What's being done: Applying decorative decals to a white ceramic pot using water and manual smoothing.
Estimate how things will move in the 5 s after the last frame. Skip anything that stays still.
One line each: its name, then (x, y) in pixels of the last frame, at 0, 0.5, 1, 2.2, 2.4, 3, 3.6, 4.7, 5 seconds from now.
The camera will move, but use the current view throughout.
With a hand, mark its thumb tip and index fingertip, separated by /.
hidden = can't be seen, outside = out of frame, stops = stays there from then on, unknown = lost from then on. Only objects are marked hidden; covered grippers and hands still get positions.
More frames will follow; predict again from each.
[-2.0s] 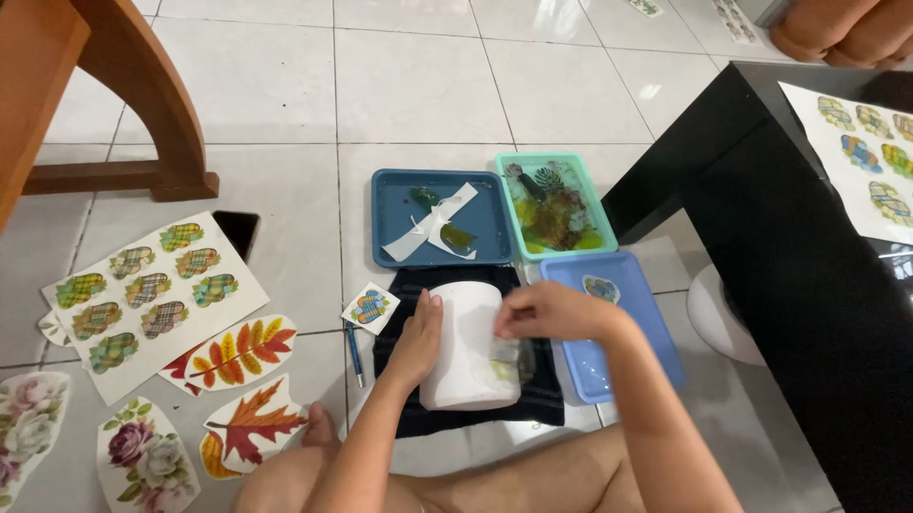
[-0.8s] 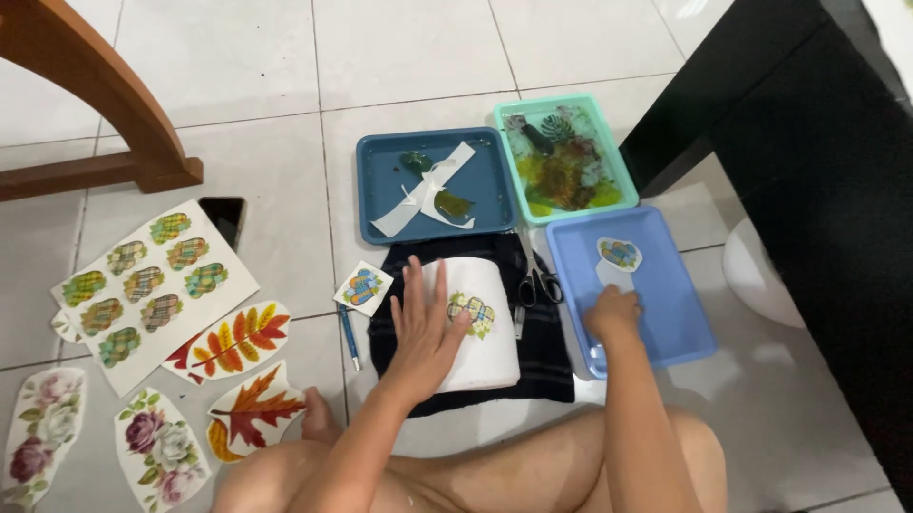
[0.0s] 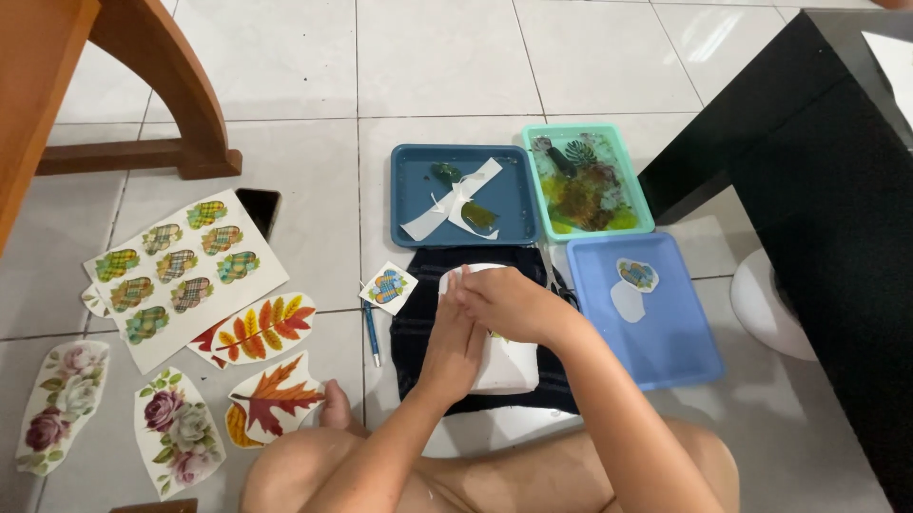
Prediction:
white ceramic pot: (494, 339) (494, 327) stops
yellow plaid hearts decal: (498, 317) (501, 317) (495, 309) (498, 305) (497, 304) (497, 306) (496, 345) stops
left hand: (485, 316)/(482, 281) (489, 305)/(471, 260) (476, 289)/(460, 253) (478, 302)/(480, 286) (479, 305)/(481, 286) (488, 301)/(450, 260) (492, 351)/(451, 268) (494, 316)/(450, 263) (493, 317)/(450, 262)
right hand: (464, 294)/(462, 303) (530, 317)/(528, 295) (520, 297)/(523, 277) (521, 305)/(506, 282) (520, 299)/(493, 283) (506, 318)/(514, 268) (506, 359)/(517, 278) (513, 324)/(518, 276) (510, 328)/(517, 278)

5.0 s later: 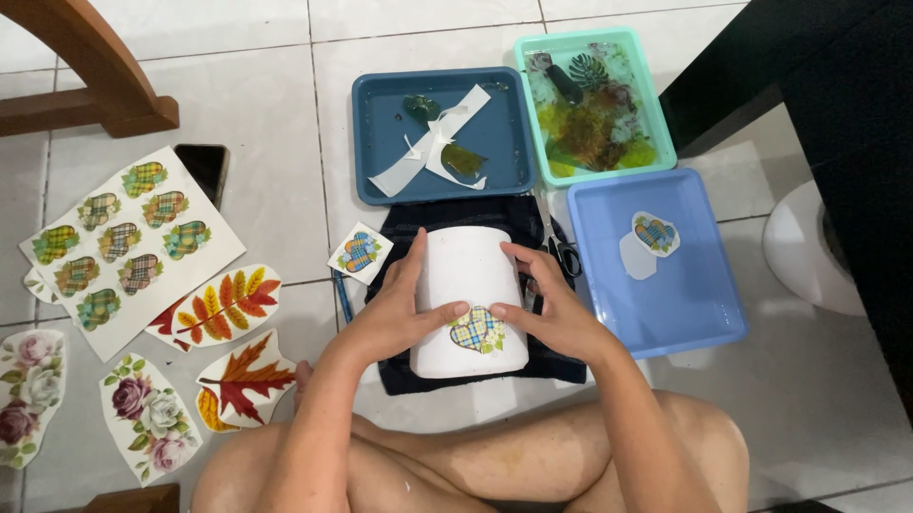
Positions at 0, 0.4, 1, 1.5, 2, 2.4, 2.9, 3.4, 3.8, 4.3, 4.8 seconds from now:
yellow plaid hearts decal: (476, 328) (476, 327) (477, 327) (479, 324) (477, 324) (477, 324) (479, 324) (479, 324) (477, 310) (476, 297) (464, 303)
left hand: (466, 302)/(418, 231) (468, 296)/(418, 230) (472, 322)/(418, 233) (468, 311)/(418, 236) (439, 257)/(419, 232) (430, 260)/(414, 225) (472, 317)/(431, 227) (468, 318)/(430, 227) (463, 287)/(428, 226) (470, 293)/(430, 225) (413, 234)/(432, 231)
right hand: (491, 309)/(502, 245) (490, 298)/(502, 246) (491, 315)/(503, 247) (497, 307)/(504, 247) (525, 266)/(525, 239) (546, 257)/(554, 233) (497, 315)/(510, 238) (493, 323)/(506, 240) (488, 296)/(508, 232) (488, 289)/(509, 229) (519, 257)/(498, 249)

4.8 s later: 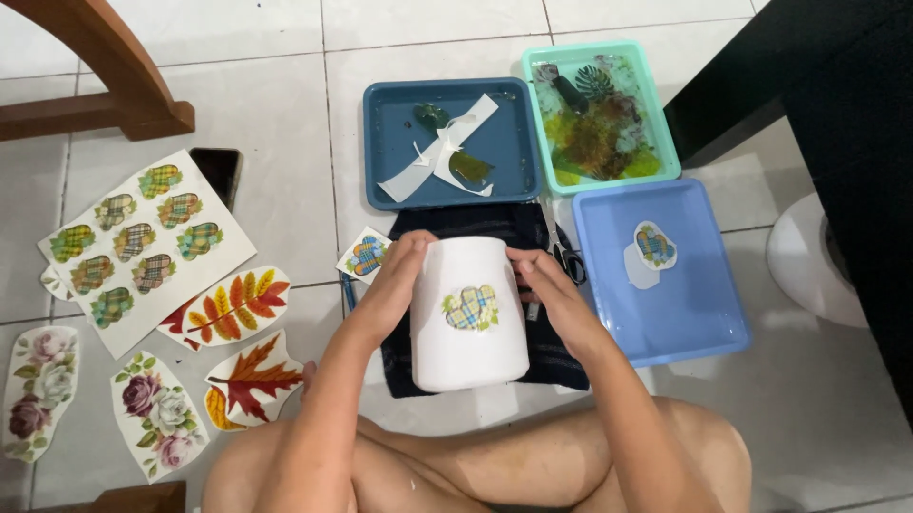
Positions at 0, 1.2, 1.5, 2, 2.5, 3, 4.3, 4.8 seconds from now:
white ceramic pot: (469, 313) (468, 347) (469, 347) (470, 341) (471, 313) (466, 318) (472, 311) (470, 310)
yellow plaid hearts decal: (469, 306) (475, 358) (477, 355) (475, 341) (479, 300) stops
blue and orange plaid hearts decal: (653, 245) (653, 245) (653, 245) (653, 245) (641, 250) (634, 254) (627, 252) (624, 247)
left hand: (422, 237)/(439, 235) (458, 355)/(448, 293) (458, 346)/(449, 295) (462, 327)/(454, 277) (429, 251)/(441, 229) (410, 251)/(431, 234) (415, 240)/(435, 230) (415, 241)/(434, 227)
right hand: (525, 262)/(504, 254) (493, 353)/(495, 268) (494, 342)/(495, 266) (494, 322)/(497, 257) (604, 238)/(620, 214) (648, 255)/(664, 238) (644, 254)/(650, 237) (642, 247)/(644, 229)

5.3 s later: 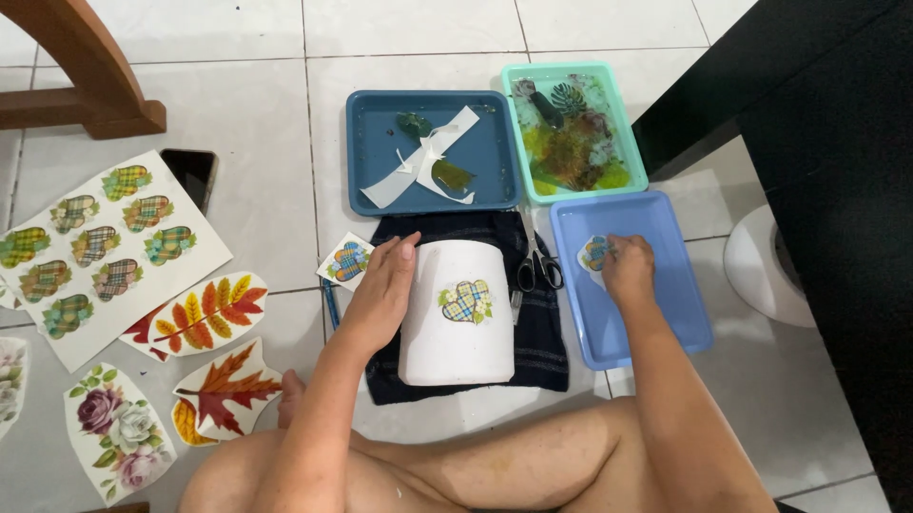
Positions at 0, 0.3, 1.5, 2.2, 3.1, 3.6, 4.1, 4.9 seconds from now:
blue and orange plaid hearts decal: (595, 254) (593, 251) (594, 247) (600, 240) (609, 261) (606, 268) (430, 362) (443, 371)
left hand: (404, 242)/(420, 232) (403, 241)/(419, 233) (408, 241)/(418, 238) (411, 244)/(418, 238) (408, 243)/(420, 233) (406, 250)/(428, 247) (457, 317)/(426, 243) (436, 291)/(425, 247)
right hand: (608, 256)/(610, 240) (608, 257)/(612, 247) (621, 248)/(619, 251) (611, 241)/(620, 243) (625, 255)/(630, 254) (624, 262)/(627, 247) (475, 362)/(476, 324) (568, 262)/(572, 281)

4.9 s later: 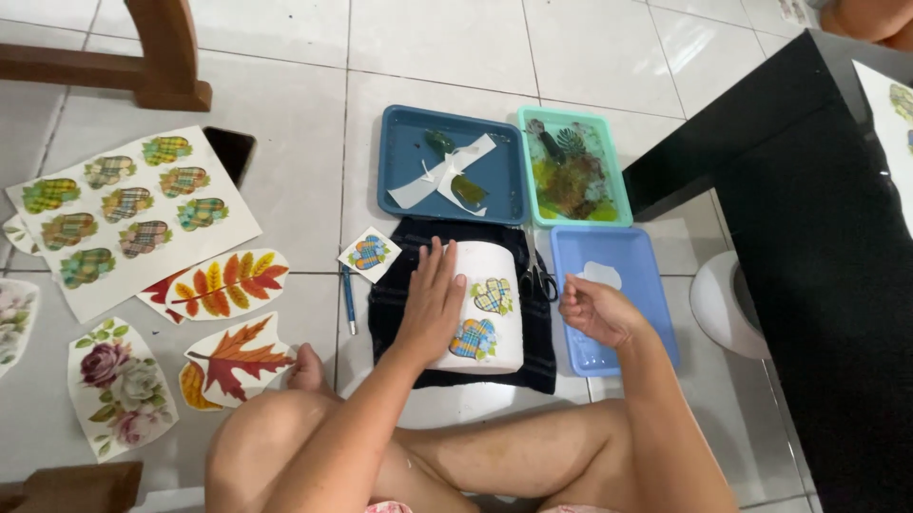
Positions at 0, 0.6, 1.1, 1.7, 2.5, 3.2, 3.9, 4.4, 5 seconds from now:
yellow plaid hearts decal: (492, 295) (490, 294) (488, 293) (486, 286) (483, 286) (482, 286) (483, 286) (483, 287) (478, 281)
left hand: (463, 278)/(453, 241) (479, 310)/(482, 259) (479, 288)/(462, 237) (471, 329)/(439, 248) (465, 275)/(429, 238) (471, 317)/(433, 254) (475, 317)/(436, 251) (458, 241)/(462, 234) (469, 270)/(453, 236)
right hand: (566, 275)/(569, 291) (450, 296)/(437, 300) (503, 330)/(491, 290) (482, 335)/(507, 268) (502, 303)/(491, 285) (485, 325)/(496, 271) (489, 321)/(499, 269) (524, 295)/(518, 276) (501, 308)/(487, 280)

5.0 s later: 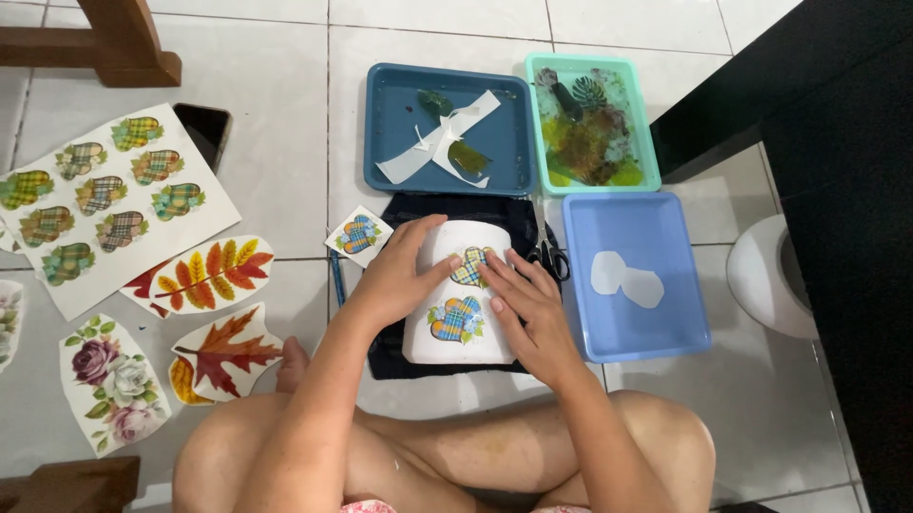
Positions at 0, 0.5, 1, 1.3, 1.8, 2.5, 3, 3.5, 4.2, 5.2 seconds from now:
white ceramic pot: (461, 292) (460, 291) (463, 291) (462, 291) (463, 291) (471, 321) (470, 334) (464, 335) (464, 323) (457, 305)
yellow plaid hearts decal: (472, 266) (475, 266) (476, 266) (475, 265) (476, 266) (484, 301) (479, 317) (475, 319) (475, 304) (466, 274)
blue and orange plaid hearts decal: (455, 319) (455, 319) (460, 317) (460, 316) (460, 315) (469, 357) (465, 374) (458, 377) (460, 361) (457, 324)
left hand: (457, 258)/(441, 217) (464, 272)/(442, 216) (466, 306)/(444, 216) (469, 294)/(445, 216) (469, 275)/(442, 218) (452, 361)/(455, 243) (449, 383)/(446, 260) (455, 323)/(442, 263) (457, 298)/(441, 252) (428, 254)/(427, 224)
right hand: (495, 299)/(479, 267) (492, 297)/(503, 248) (481, 303)/(498, 248) (479, 304)/(498, 248) (494, 294)/(507, 246) (484, 359)/(521, 277) (483, 380)/(522, 287) (498, 335)/(516, 292) (514, 306)/(514, 285) outside/(445, 483)

